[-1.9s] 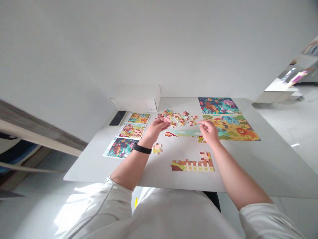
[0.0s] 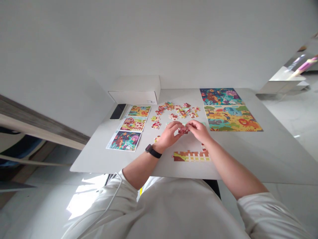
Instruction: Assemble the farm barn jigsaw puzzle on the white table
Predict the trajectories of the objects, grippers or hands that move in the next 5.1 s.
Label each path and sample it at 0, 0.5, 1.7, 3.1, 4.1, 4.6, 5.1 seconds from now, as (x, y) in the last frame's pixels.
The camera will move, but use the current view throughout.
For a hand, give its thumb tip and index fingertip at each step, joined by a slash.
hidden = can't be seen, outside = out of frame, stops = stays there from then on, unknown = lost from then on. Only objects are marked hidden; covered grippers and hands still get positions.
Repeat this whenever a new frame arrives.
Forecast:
pink pig puzzle piece: (183, 130) (173, 136) (170, 156) hidden (168, 155) (168, 155) (170, 150)
joined sky and roof puzzle strip: (185, 126) (185, 126) (185, 126) (185, 126) (187, 123) (187, 119) (187, 119)
left hand: (184, 134)/(185, 128) (175, 140)/(177, 136) (170, 161)/(172, 156) (170, 160)/(175, 161) (176, 132)/(177, 126) (178, 138)/(182, 132) (177, 159)/(183, 159)
right hand: (186, 125)/(186, 127) (188, 125)/(188, 124) (190, 146)/(187, 146) (190, 159)/(183, 155) (197, 134)/(195, 128) (205, 133)/(200, 127) (209, 159)/(202, 151)

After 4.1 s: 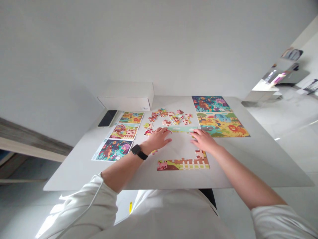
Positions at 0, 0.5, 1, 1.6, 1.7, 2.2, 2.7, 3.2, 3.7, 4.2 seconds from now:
pink pig puzzle piece: (162, 165) (162, 165) (163, 159) (165, 152) (162, 153) stops
joined fence puzzle section: (189, 164) (189, 164) (192, 165) (188, 153) (184, 150) stops
left hand: (170, 139)/(171, 133) (172, 145)/(176, 139) (171, 168)/(178, 167) (168, 149)/(172, 146) (166, 139)/(168, 135) (157, 128)/(160, 125) (150, 135)/(146, 131) (148, 128)/(147, 129) (149, 128)/(150, 127) (151, 150)/(154, 144)
right hand: (191, 141)/(188, 134) (198, 139)/(194, 134) (203, 166)/(196, 159) (199, 149)/(194, 142) (198, 141)/(194, 135) (192, 134)/(190, 129) stops

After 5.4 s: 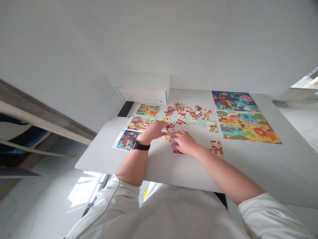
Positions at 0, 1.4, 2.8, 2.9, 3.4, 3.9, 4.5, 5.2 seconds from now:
left hand: (166, 133)/(171, 126) (161, 122)/(162, 119) (166, 120)/(169, 120) (165, 120)/(169, 119) (165, 119)/(168, 119) (167, 121)/(169, 117) (168, 122)/(168, 116) (167, 115)/(170, 111)
right hand: (173, 144)/(169, 140) (171, 146)/(169, 141) (186, 109)/(186, 109) (182, 109)/(185, 108) (188, 109)/(187, 106) (182, 106)/(181, 104) (179, 109)/(180, 107) (179, 110)/(174, 108)

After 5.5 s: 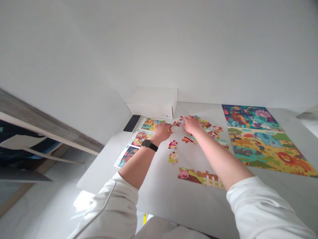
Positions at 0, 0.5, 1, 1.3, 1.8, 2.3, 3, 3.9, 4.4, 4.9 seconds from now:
yellow-green animal puzzle piece: (173, 158) (173, 158) (173, 158) (173, 158) (173, 158) (173, 158) (173, 158) (173, 158) (173, 158) (170, 166)
red barn door puzzle piece: hidden (179, 123) (189, 125) (189, 137) (183, 142) (183, 144) (177, 159) (175, 150) stops
left hand: (171, 131)/(172, 127) (171, 131)/(170, 125) (177, 122)/(177, 120) (181, 131)/(180, 135) (181, 141)/(177, 143) (180, 141)/(177, 143) (171, 145)/(174, 143) (172, 144)/(174, 142) (173, 144)/(175, 141) (174, 145)/(175, 145)
right hand: (183, 124)/(183, 120) (180, 126)/(181, 123) (189, 126)/(193, 124) (191, 137)/(195, 135) (190, 145)/(188, 135) (188, 148)/(183, 141) (179, 162)/(175, 160) (178, 155)/(175, 151) (178, 156)/(175, 151) (174, 168)/(173, 164)

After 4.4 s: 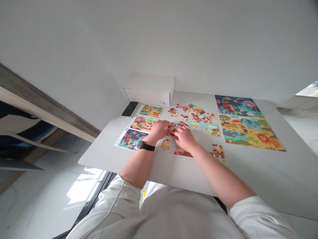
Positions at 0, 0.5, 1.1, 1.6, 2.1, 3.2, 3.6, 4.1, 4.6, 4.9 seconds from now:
left hand: (169, 128)/(171, 126) (170, 129)/(171, 129) (171, 129)/(171, 129) (171, 129)/(171, 129) (172, 133)/(172, 129) (170, 126)/(173, 124) (172, 124)/(174, 123) (171, 114)/(172, 108) (172, 116)/(173, 114) (171, 116)/(174, 111)
right hand: (173, 138)/(171, 134) (170, 148)/(169, 145) (170, 149)/(168, 145) (173, 144)/(169, 141) (172, 144)/(169, 141) (192, 123)/(189, 121) (205, 121)/(203, 120) (196, 120)/(193, 117) (199, 118)/(198, 116) (205, 113)/(205, 112)

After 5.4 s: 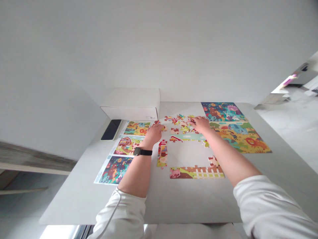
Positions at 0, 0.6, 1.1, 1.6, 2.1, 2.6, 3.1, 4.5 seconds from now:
left hand: (159, 131)/(164, 126) (160, 132)/(161, 129) (171, 134)/(175, 134) (164, 131)/(166, 126) (166, 131)/(169, 126) (168, 133)/(171, 132) (167, 133)/(171, 131) (157, 122)/(158, 117)
right hand: (191, 122)/(191, 119) (190, 125)/(192, 121) (186, 128)/(181, 125) (186, 131)/(185, 126) (185, 128)/(182, 125) (176, 125)/(174, 123) (187, 122)/(183, 118) (194, 127)/(192, 124)

